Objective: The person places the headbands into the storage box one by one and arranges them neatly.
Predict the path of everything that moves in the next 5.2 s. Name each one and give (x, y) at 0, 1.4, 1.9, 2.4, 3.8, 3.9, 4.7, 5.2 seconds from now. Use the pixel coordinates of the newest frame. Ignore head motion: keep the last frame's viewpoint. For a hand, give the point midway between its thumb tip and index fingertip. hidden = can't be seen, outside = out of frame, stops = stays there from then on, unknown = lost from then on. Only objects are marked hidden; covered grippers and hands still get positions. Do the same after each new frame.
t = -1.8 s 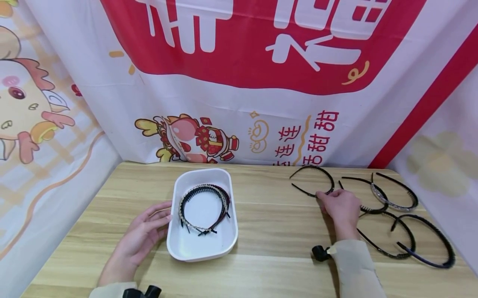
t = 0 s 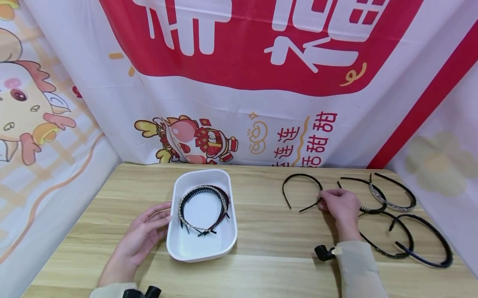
thin black toothed headband: (302, 190) (298, 191) (295, 190) (289, 189) (262, 182) (260, 182) (218, 191) (201, 198)
right hand: (318, 192) (313, 189) (310, 189) (304, 189) (278, 186) (275, 185) (235, 189) (218, 192)

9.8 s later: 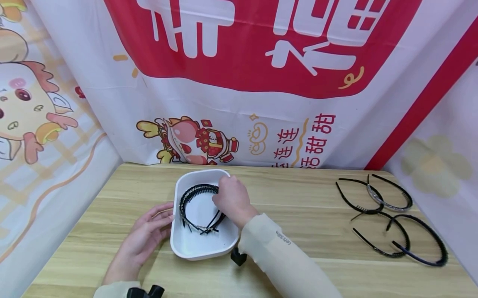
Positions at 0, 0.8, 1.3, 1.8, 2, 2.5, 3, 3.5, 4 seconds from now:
right hand: (215, 196) (213, 194) (219, 193) (237, 196) (248, 197) (279, 200) (310, 203) (341, 210) (372, 220)

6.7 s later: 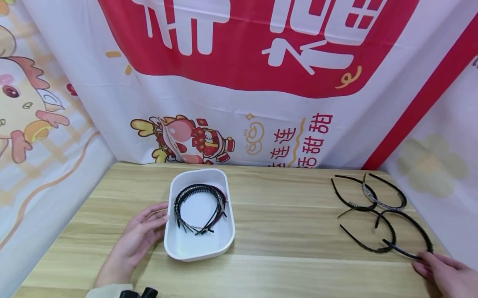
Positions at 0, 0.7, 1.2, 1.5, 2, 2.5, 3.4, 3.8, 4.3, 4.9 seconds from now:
thick navy ridged headband: hidden hidden (410, 229) (403, 222) (374, 206) (349, 197) (306, 195) (289, 194) (264, 193) (234, 196)

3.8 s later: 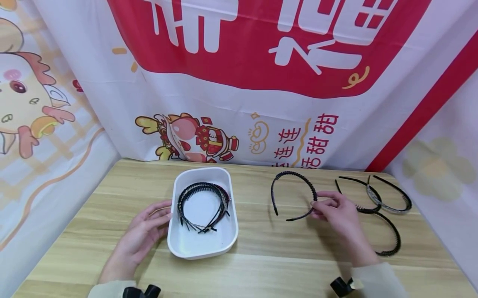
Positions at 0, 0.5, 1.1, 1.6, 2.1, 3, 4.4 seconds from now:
thick navy ridged headband: (294, 195) (270, 193) (240, 196) (217, 193) (205, 197) (202, 201) (202, 202)
right hand: (310, 198) (287, 194) (257, 192) (234, 184) (221, 183) (212, 182) (214, 184)

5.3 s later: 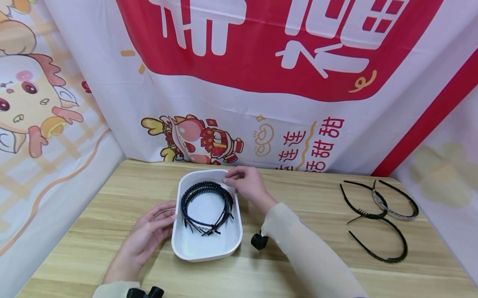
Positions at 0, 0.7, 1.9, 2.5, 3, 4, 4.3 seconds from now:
right hand: (222, 178) (242, 180) (301, 198) (319, 207) (337, 217) (382, 233) (394, 240)

